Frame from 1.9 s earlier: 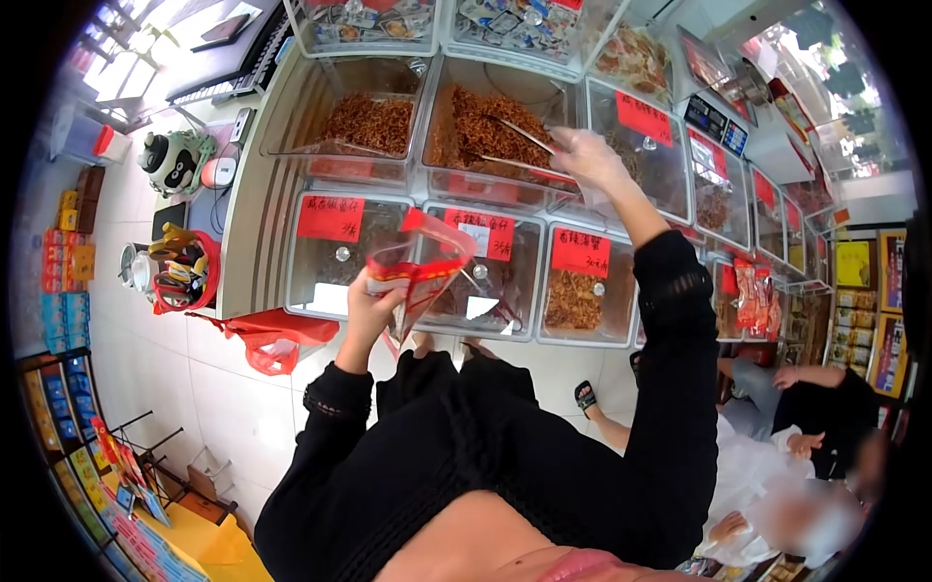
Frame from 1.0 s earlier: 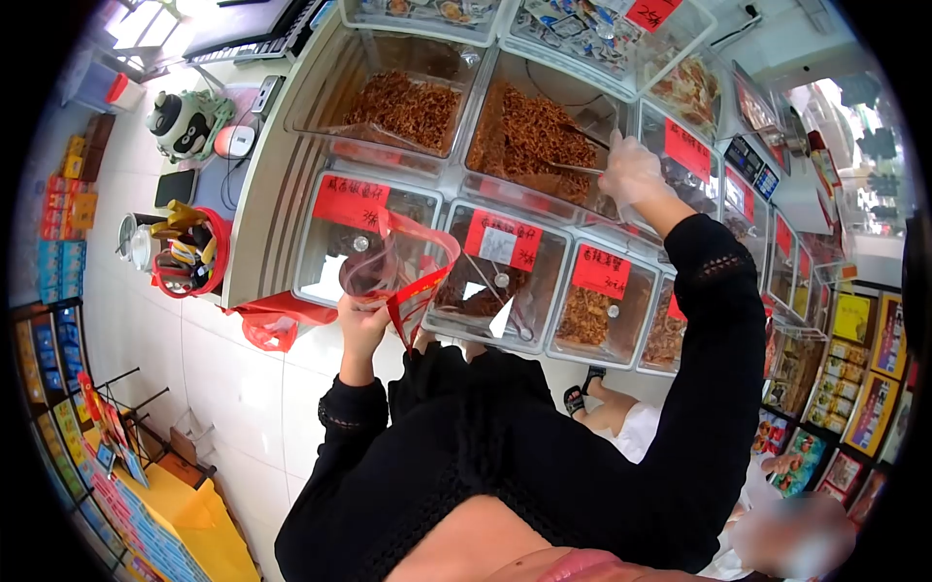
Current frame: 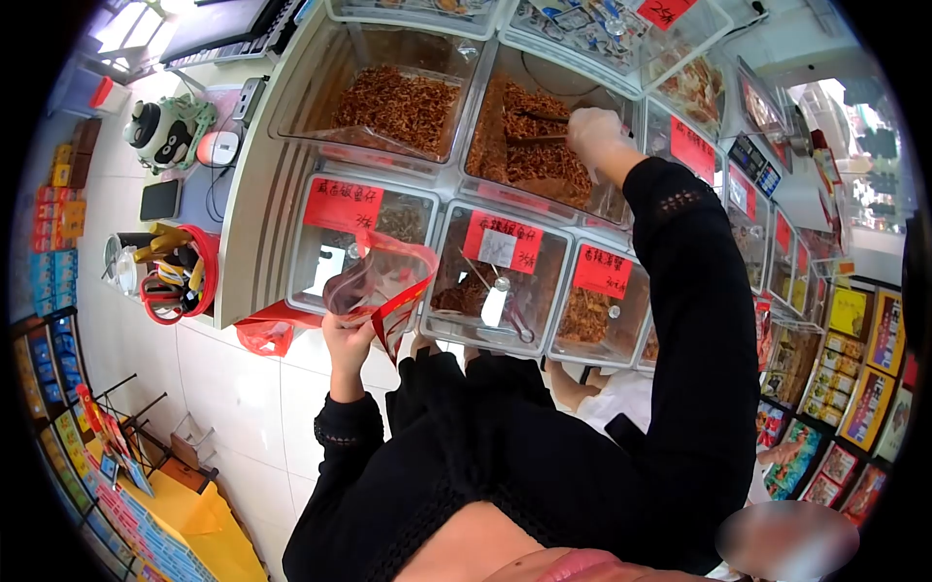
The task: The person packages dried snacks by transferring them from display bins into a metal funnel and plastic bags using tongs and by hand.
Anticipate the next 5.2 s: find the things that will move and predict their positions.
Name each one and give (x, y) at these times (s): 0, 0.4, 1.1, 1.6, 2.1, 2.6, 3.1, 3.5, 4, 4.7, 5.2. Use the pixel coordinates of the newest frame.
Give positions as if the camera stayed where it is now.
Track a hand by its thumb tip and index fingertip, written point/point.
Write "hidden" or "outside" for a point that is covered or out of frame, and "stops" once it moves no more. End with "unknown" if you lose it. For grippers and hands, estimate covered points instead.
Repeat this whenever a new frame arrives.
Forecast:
red and clear plastic snack bag: (382, 288) (385, 292) (390, 300) (377, 300) (374, 331) (405, 334) (397, 282) (403, 267) (492, 250) (553, 287) (713, 199)
metal tongs with red grips: (542, 128) (588, 148) (609, 137) (573, 131) (585, 148) (603, 152) (585, 143) (593, 152) (613, 177) (625, 203) (625, 203)
wide stainless steel funnel: (794, 128) (794, 128) (794, 128) (794, 128) (794, 128) (794, 128) (794, 128) (794, 128) (794, 128) (799, 133) (851, 165)
left hand: (376, 314)/(368, 300) (383, 329)/(379, 317) (386, 336)/(372, 315) (376, 339)/(361, 317) (375, 362)/(361, 345) (411, 369)/(389, 348) (402, 347)/(374, 289) (397, 308)/(377, 272) (482, 284)/(471, 259) (565, 299)/(525, 266) (716, 252)/(701, 187)
right hand: (587, 139)/(589, 126) (631, 160)/(632, 158) (648, 171)/(658, 158) (608, 157)/(613, 152) (623, 161)/(627, 157) (642, 169)/(647, 158) (627, 165)/(626, 161) (631, 177)/(635, 172) (628, 201)/(635, 183) (798, 135)/(795, 134) (852, 196)/(846, 186)

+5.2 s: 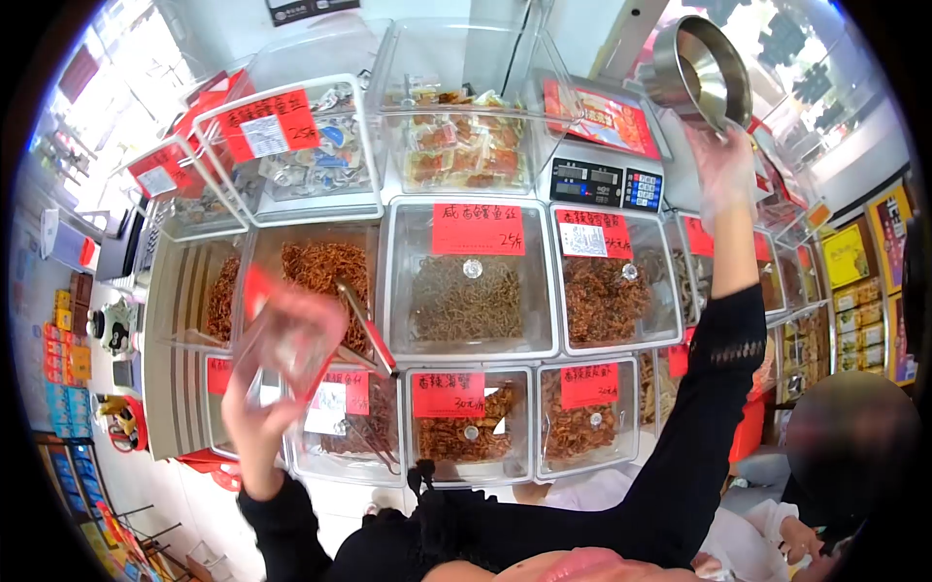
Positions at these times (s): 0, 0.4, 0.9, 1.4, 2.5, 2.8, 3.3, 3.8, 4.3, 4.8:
red and clear plastic snack bag: (288, 342) (220, 379) (215, 448) (217, 466) (207, 464) (203, 463) (135, 405) (151, 367) (154, 368) (169, 399)
metal tongs with red grips: (364, 332) (364, 332) (364, 332) (364, 332) (315, 298) (326, 301) (348, 306) (287, 294) (211, 297) (141, 356)
wide stainless steel funnel: (696, 79) (297, 314) (184, 452) (195, 397) (192, 402) (198, 401) (166, 342) (202, 307) (201, 310) (171, 341)
left hand: (302, 400)/(256, 341) (283, 404)/(216, 346) (222, 469)/(206, 430) (196, 441)/(197, 430) (185, 440)/(194, 441) (185, 438)/(193, 439) (155, 382)/(138, 367) (183, 335)/(169, 318) (182, 341)/(169, 320) (154, 377)/(158, 369)
right hand: (727, 124)/(713, 117) (455, 427)/(409, 383) (211, 489)/(212, 465) (163, 453)/(187, 432) (326, 308)/(340, 304) (339, 310)/(346, 305) (364, 325)/(369, 314) (300, 316)/(298, 306) (206, 297)/(191, 291) (113, 347)/(105, 349)

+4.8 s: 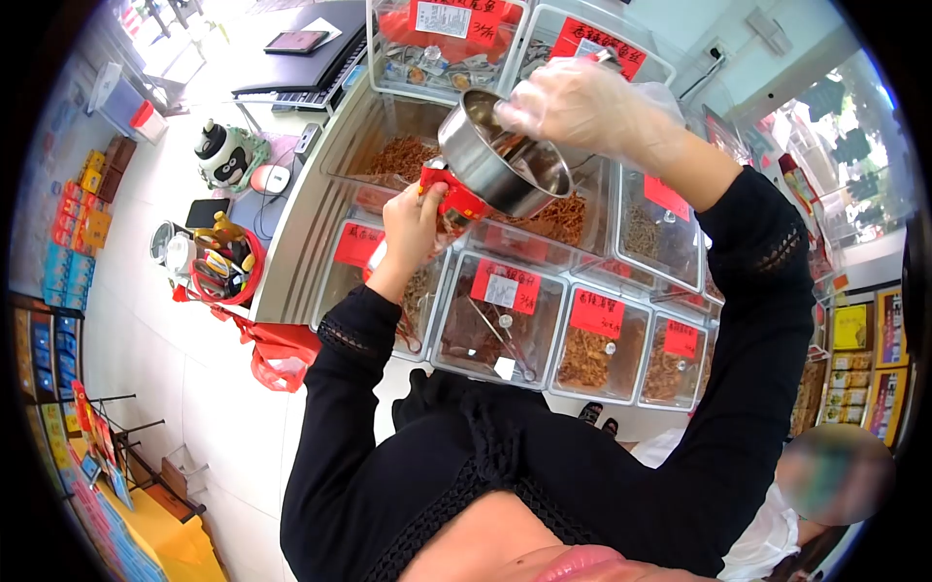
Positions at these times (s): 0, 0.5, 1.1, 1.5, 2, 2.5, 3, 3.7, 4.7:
red and clear plastic snack bag: (441, 218) (423, 275) (452, 270) (427, 270) (434, 303) (448, 251) (449, 235) (415, 282) (412, 273)
metal tongs with red grips: (517, 145) (512, 179) (552, 185) (623, 172) (592, 188) (584, 216) (596, 213) (610, 199) (558, 190)
wide stainless steel funnel: (502, 156) (469, 198) (504, 211) (471, 213) (465, 241) (456, 224) (455, 208) (436, 212) (437, 202)
left hand: (443, 184)/(438, 180) (411, 241)/(418, 245) (443, 243)/(447, 234) (419, 248)/(421, 242) (420, 277)/(423, 267) (426, 260)/(427, 258) (424, 247)/(427, 244) (403, 249)/(400, 251) (401, 240)/(397, 241)
right hand: (540, 113)/(510, 106) (574, 113)/(552, 108) (621, 140)/(574, 130) (665, 193)/(662, 175) (618, 207)/(613, 180) (610, 209)/(613, 210) (630, 218)/(633, 220) (648, 188)/(646, 188) (592, 190)/(590, 189)

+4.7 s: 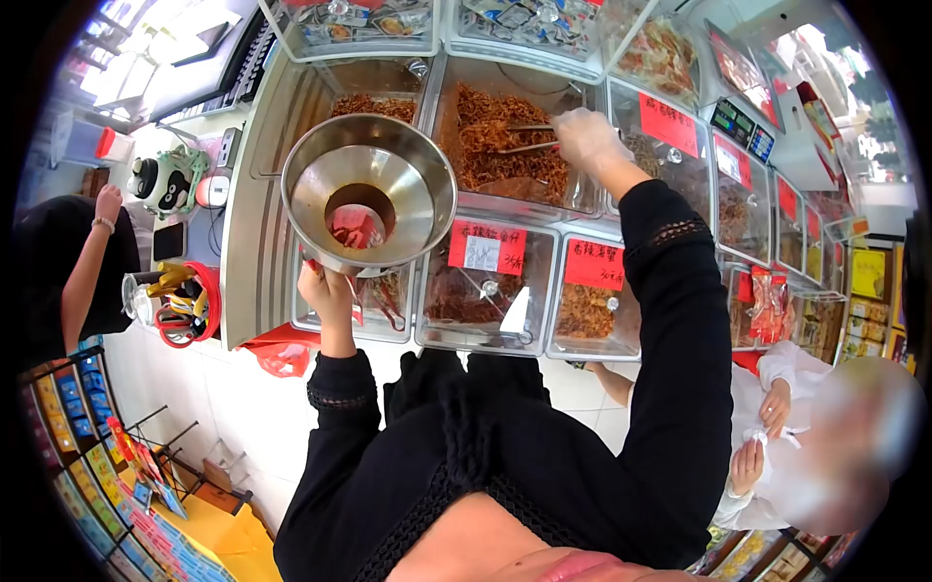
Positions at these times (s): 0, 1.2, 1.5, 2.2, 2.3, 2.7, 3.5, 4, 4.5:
red and clear plastic snack bag: (354, 284) (383, 199) (378, 252) (376, 314) (377, 312) (388, 280) (377, 291) (364, 281) (321, 239)
metal tongs with red grips: (527, 138) (460, 112) (400, 190) (363, 276) (363, 279) (605, 51) (574, 156) (592, 131) (601, 123)
wide stainless steel funnel: (367, 192) (438, 116) (428, 166) (420, 222) (423, 212) (387, 172) (386, 200) (395, 192) (411, 147)
left hand: (332, 251)/(331, 248) (380, 177)/(372, 165) (367, 226)/(369, 223) (354, 269)/(368, 263) (359, 266)/(368, 270) (346, 236)/(361, 240) (349, 259)/(357, 257) (344, 251)/(353, 249) (363, 206)/(343, 180)
right hand: (570, 134)/(569, 131) (529, 62)/(503, 44) (447, 124)/(420, 125) (396, 204)/(376, 201) (407, 202)/(372, 199) (777, 59)/outside (622, 159)/(623, 154) (650, 138)/(652, 134) (658, 138)/(664, 126)

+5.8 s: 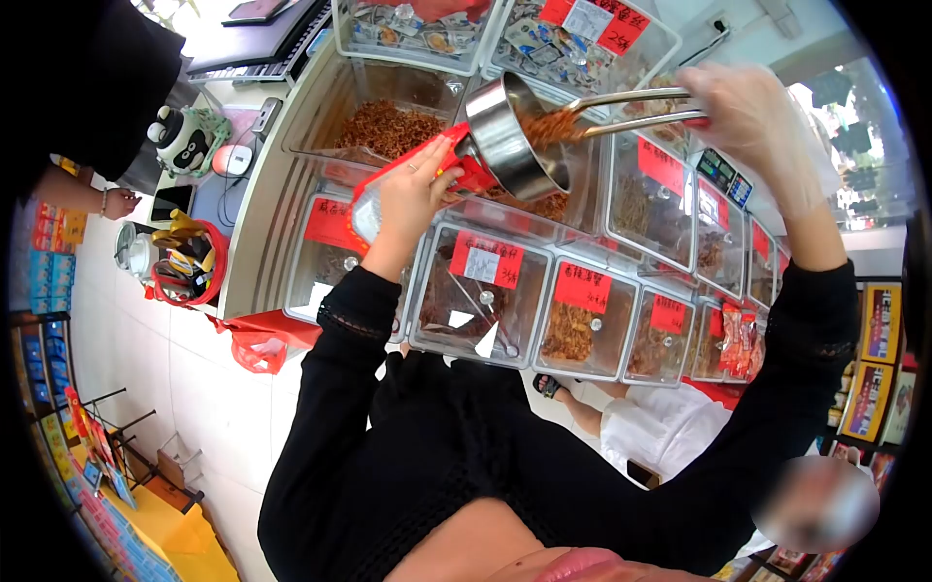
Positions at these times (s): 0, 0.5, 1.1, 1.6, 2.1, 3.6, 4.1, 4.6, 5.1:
red and clear plastic snack bag: (400, 186) (423, 261) (407, 251) (404, 298) (470, 302) (646, 266) (622, 286) (684, 278) (726, 314)
metal tongs with red grips: (623, 112) (515, 164) (639, 112) (570, 198) stops
wide stainless steel funnel: (514, 137) (488, 182) (458, 181) (446, 194) (544, 228) (813, 207) (771, 141) (766, 147) (766, 147)
left hand: (457, 172)/(447, 143) (421, 228)/(423, 210) (397, 227)/(401, 215) (389, 239)/(394, 234) (471, 236)/(481, 235) (642, 275)/(626, 277) (637, 307)/(588, 278) (690, 312)/(653, 268) (710, 375)/(689, 264)
right hand: (698, 108)/(693, 85) (586, 102)/(573, 97) (705, 137)/(701, 97) (565, 199)/(570, 163) (672, 269)/(626, 234) (826, 245)/(816, 232) (778, 150)/(774, 149) (748, 221)/(734, 213) (753, 283)/(736, 279)

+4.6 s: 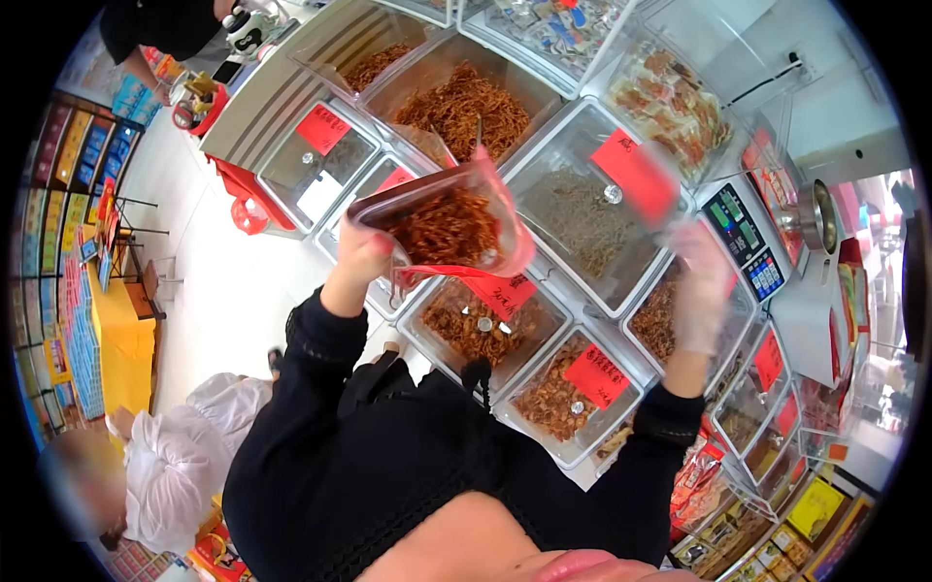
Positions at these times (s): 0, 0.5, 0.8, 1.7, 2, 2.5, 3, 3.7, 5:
red and clear plastic snack bag: (444, 226) (393, 263) (347, 303) (362, 354) (415, 368) (385, 386) (370, 370) (370, 393) (531, 502)
left hand: (373, 243)/(409, 194) (251, 281)/(361, 156) (337, 324)/(346, 267) (332, 304)/(344, 293) (387, 393)/(406, 372) (372, 379)/(381, 351) (347, 367)/(360, 354) (375, 367)/(382, 356) (533, 496)/(530, 492)
right hand: (690, 244)/(674, 228) (475, 236)/(463, 225) (351, 397)/(399, 267) (390, 367)/(418, 324) (484, 394)/(486, 348) (424, 431)/(441, 398) (429, 425)/(426, 398) (403, 404)/(397, 391) (558, 546)/(601, 553)

